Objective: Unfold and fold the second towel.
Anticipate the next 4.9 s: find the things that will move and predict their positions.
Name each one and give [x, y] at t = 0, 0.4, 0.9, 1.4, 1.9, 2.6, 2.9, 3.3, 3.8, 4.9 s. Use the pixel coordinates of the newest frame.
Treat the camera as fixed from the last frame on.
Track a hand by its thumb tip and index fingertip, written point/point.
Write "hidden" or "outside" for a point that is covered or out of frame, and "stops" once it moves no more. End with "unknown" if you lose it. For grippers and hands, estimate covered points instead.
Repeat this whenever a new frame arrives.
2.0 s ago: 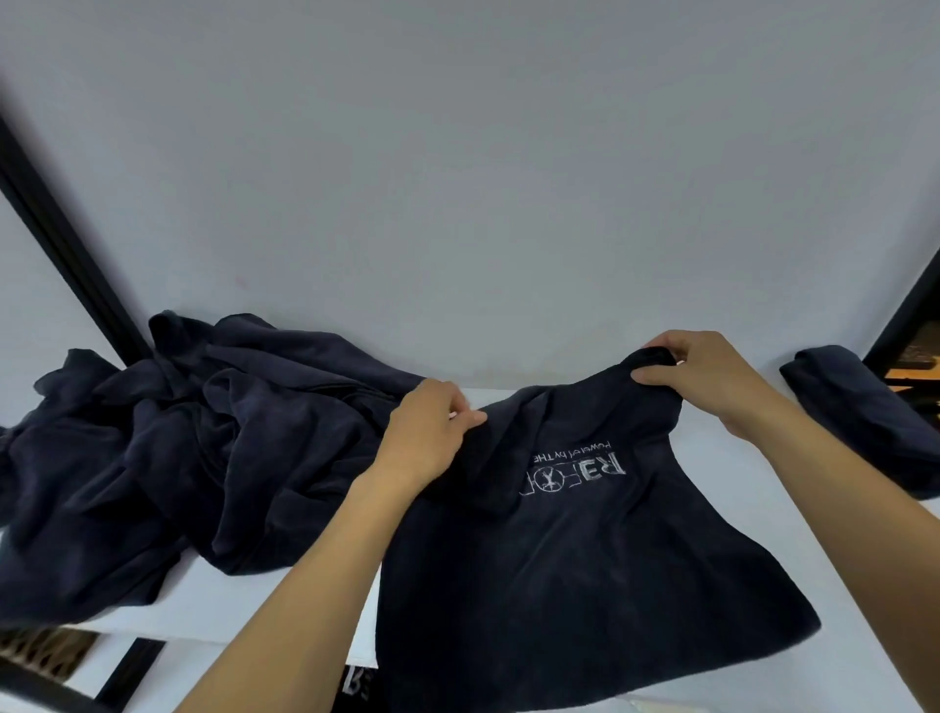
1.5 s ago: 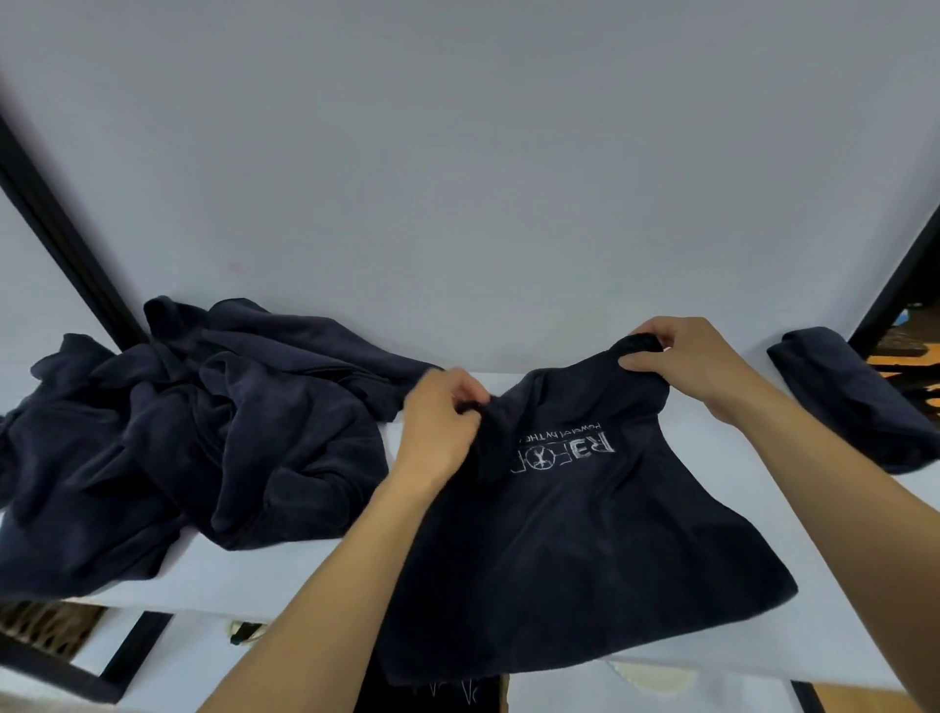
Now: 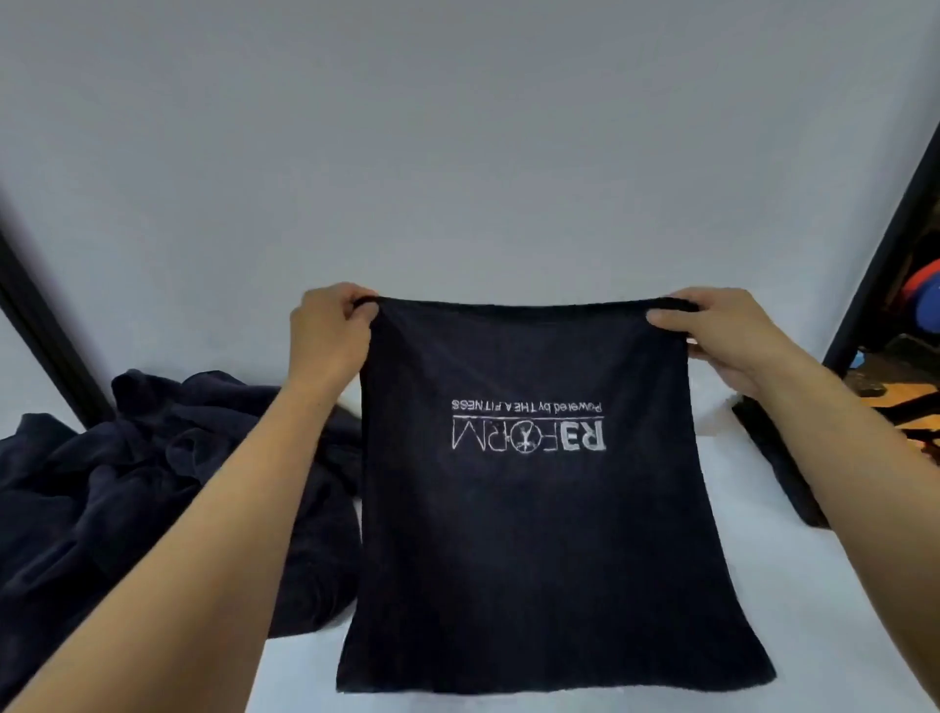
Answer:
navy towel with white logo: [536, 500] [535, 272] [545, 580] [540, 496] [535, 501] [595, 584] [615, 609] [622, 640] [618, 632] [601, 585]
left hand: [366, 303]/[380, 297] [339, 159]/[360, 149] [367, 596]/[373, 617] [415, 420]/[422, 424] [486, 487]/[474, 449] [631, 660]/[616, 636] outside outside [537, 692]/[557, 708] [551, 632]/[547, 636]
right hand: [650, 316]/[647, 310] [746, 156]/[741, 140] [775, 640]/[765, 651] [645, 426]/[638, 425] [582, 457]/[586, 434] [722, 670]/[715, 655] [771, 694]/[764, 647] outside [707, 711]/[689, 676] [670, 634]/[650, 606]

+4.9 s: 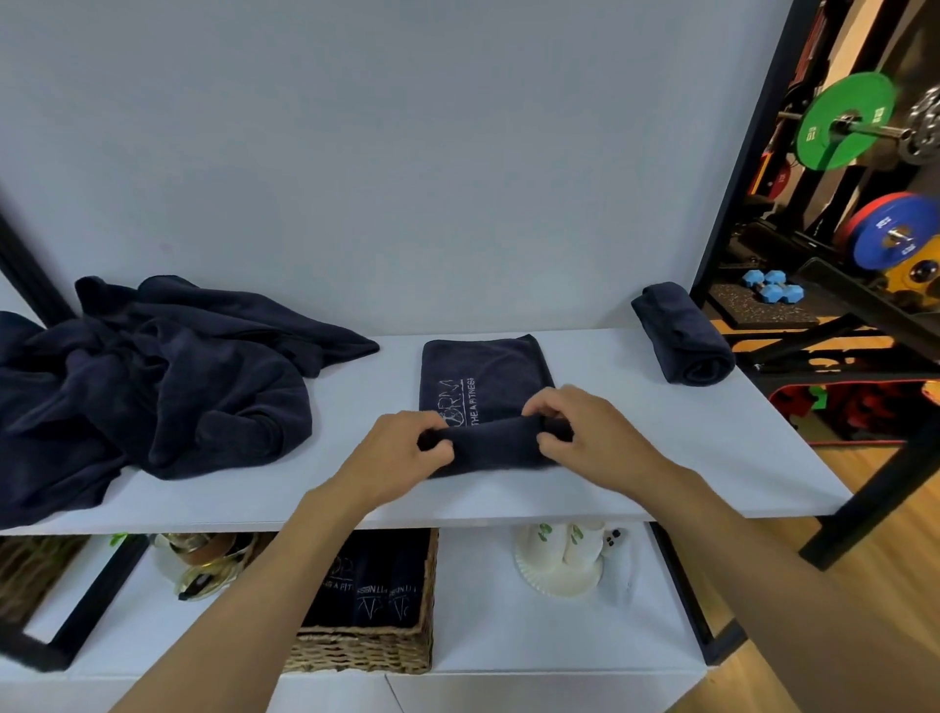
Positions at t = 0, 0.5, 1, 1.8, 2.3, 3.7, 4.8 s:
navy towel with white logo: [489, 409] [484, 407] [460, 419] [427, 403] [408, 386] [456, 316] [460, 287]
left hand: [450, 441]/[448, 446] [464, 460]/[462, 448] [449, 452]/[452, 451] [437, 433]/[444, 427] [442, 433]/[429, 439] [447, 350]/[446, 353] [455, 343]/[457, 319]
right hand: [537, 437]/[525, 421] [551, 453]/[553, 433] [534, 459]/[526, 450] [513, 427]/[515, 423] [513, 429]/[512, 419] [519, 360]/[513, 348] [485, 353]/[484, 324]

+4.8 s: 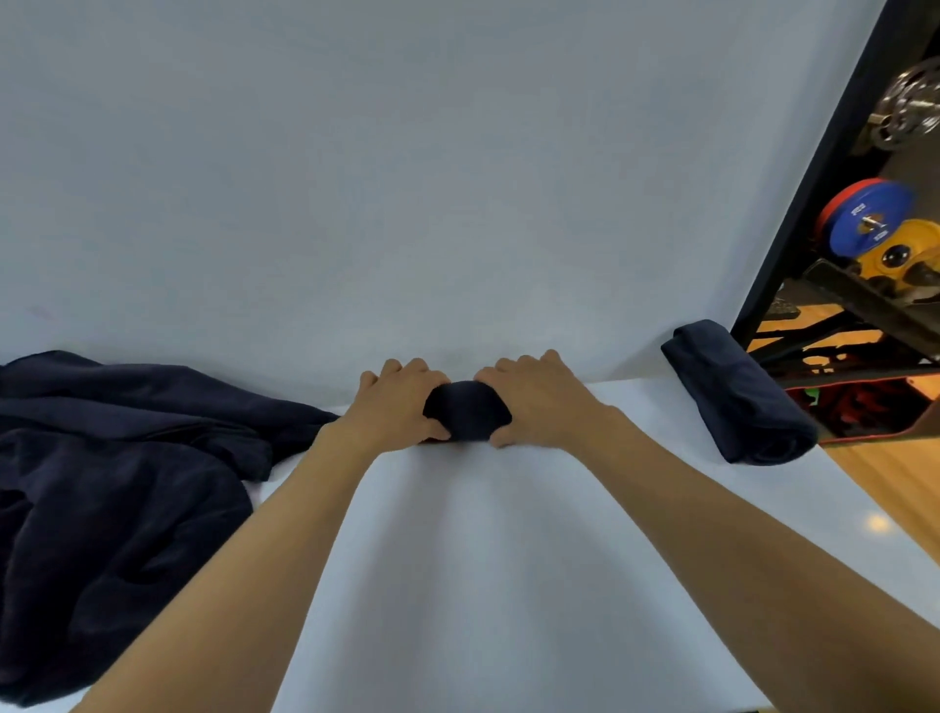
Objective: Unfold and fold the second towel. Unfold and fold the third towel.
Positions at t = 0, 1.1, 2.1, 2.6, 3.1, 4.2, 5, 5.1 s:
navy towel with white logo: [468, 410] [664, 375] [673, 393] [678, 402] stops
navy towel with white logo: [162, 404] [162, 404] [137, 403] [161, 340] [413, 310] [551, 276] [512, 333] [488, 319]
left hand: [448, 422]/[448, 384] [677, 394]/[664, 368] [234, 455]/[244, 436] [69, 115]/[56, 128] outside [485, 168]/[487, 181] outside outside
right hand: [489, 434]/[485, 392] [683, 393]/[675, 390] [249, 473]/[257, 458] [91, 165]/[104, 188] outside outside outside/[483, 8] [493, 95]/[486, 115]

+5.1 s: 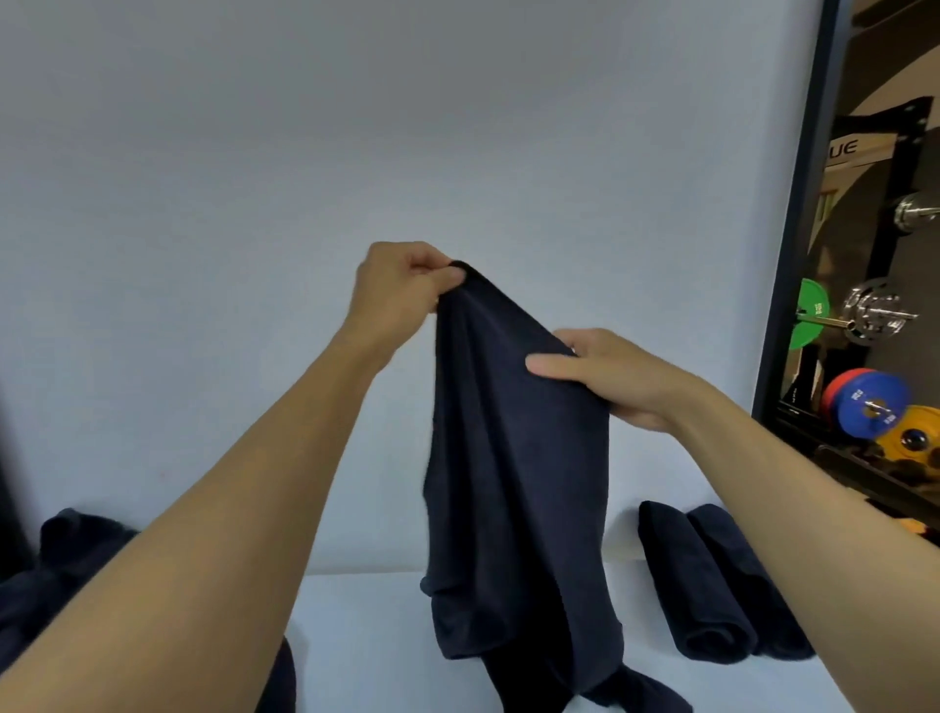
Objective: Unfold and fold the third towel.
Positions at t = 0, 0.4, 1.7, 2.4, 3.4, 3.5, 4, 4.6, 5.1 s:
navy towel with white logo: [521, 500] [480, 467] [448, 339] outside outside outside outside [454, 542] [469, 459]
left hand: [460, 272]/[460, 275] [308, 251]/[306, 260] outside [309, 576]/[313, 591] outside outside outside [248, 382]/[252, 326] [271, 308]/[255, 295]
right hand: [527, 365]/[521, 369] [603, 369]/[590, 377] outside [642, 578]/[645, 588] outside outside outside [640, 321]/[631, 303] [637, 287]/[637, 294]

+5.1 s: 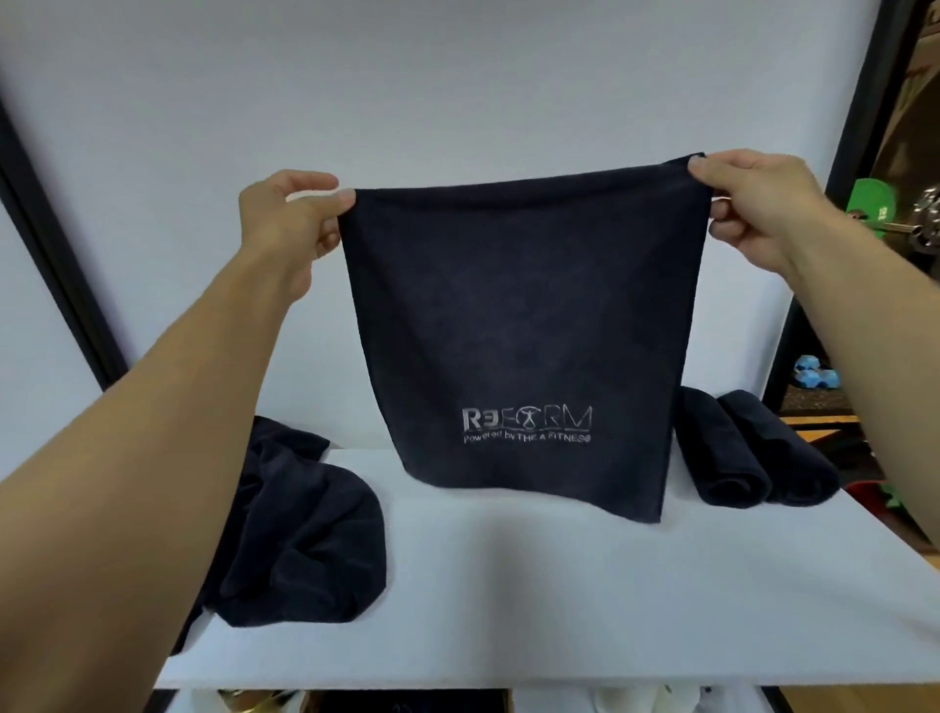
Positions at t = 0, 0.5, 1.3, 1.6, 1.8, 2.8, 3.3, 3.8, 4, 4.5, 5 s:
navy towel with white logo: [526, 335] [519, 291] [533, 617] [530, 548] [525, 502] [543, 504] [574, 542] [574, 562] [572, 553] [569, 544] [563, 533]
left hand: [354, 197]/[338, 186] [362, 188]/[356, 177] outside [406, 545]/[399, 547] [388, 454]/[388, 457] [446, 536]/[490, 516] [515, 512]/[508, 501] outside/[570, 653] [533, 665]/[562, 635] [517, 555]/[523, 555] [517, 564]/[516, 555]
right hand: [691, 165]/[690, 173] [690, 155]/[691, 157] [764, 655]/[761, 668] [694, 501]/[701, 514] [651, 424]/[653, 434] [590, 465]/[601, 465] [635, 528]/[662, 521] [673, 600]/[654, 555] [650, 706]/[627, 610] [628, 578]/[632, 576] [623, 645]/[611, 614]

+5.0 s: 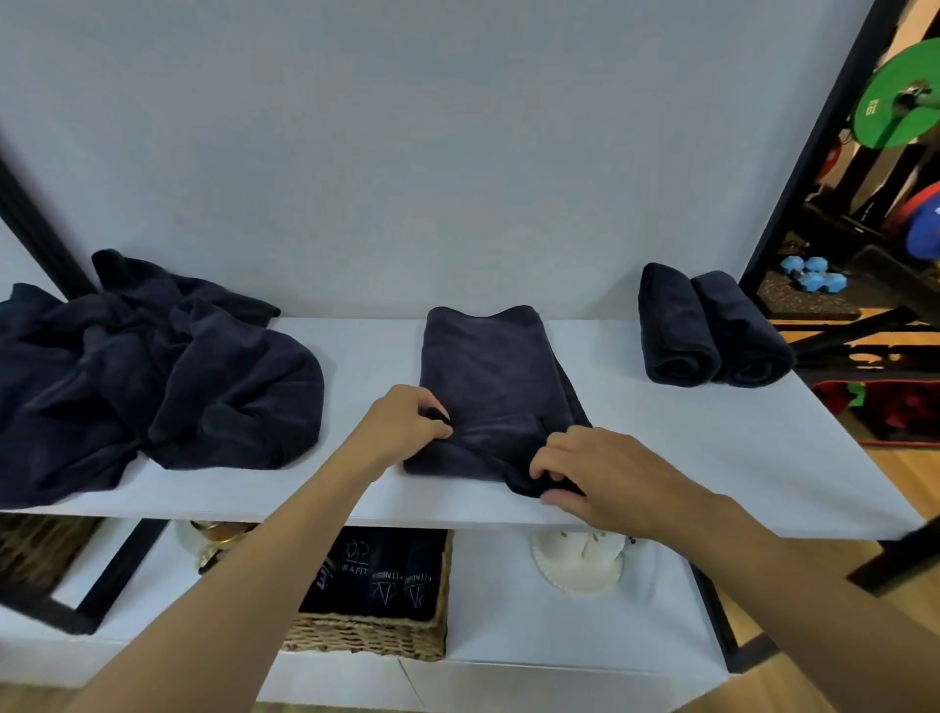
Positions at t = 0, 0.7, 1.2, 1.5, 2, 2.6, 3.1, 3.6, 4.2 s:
navy towel with white logo: [493, 397] [499, 396] [489, 389] [490, 384] [489, 382] [490, 371] [489, 360] [484, 343] [496, 323]
left hand: [448, 424]/[449, 417] [477, 476]/[453, 446] [460, 429]/[458, 429] [460, 417]/[457, 415] [449, 390]/[430, 412] [457, 416]/[449, 394] [465, 355]/[455, 357] [471, 345]/[466, 347] [479, 318]/[471, 314]
right hand: [533, 495]/[528, 469] [577, 425]/[562, 428] [517, 453]/[520, 434] [541, 454]/[512, 431] [517, 397]/[507, 391] [524, 407]/[523, 400] [513, 384]/[502, 357] [502, 358]/[501, 337] [511, 303]/[508, 302]

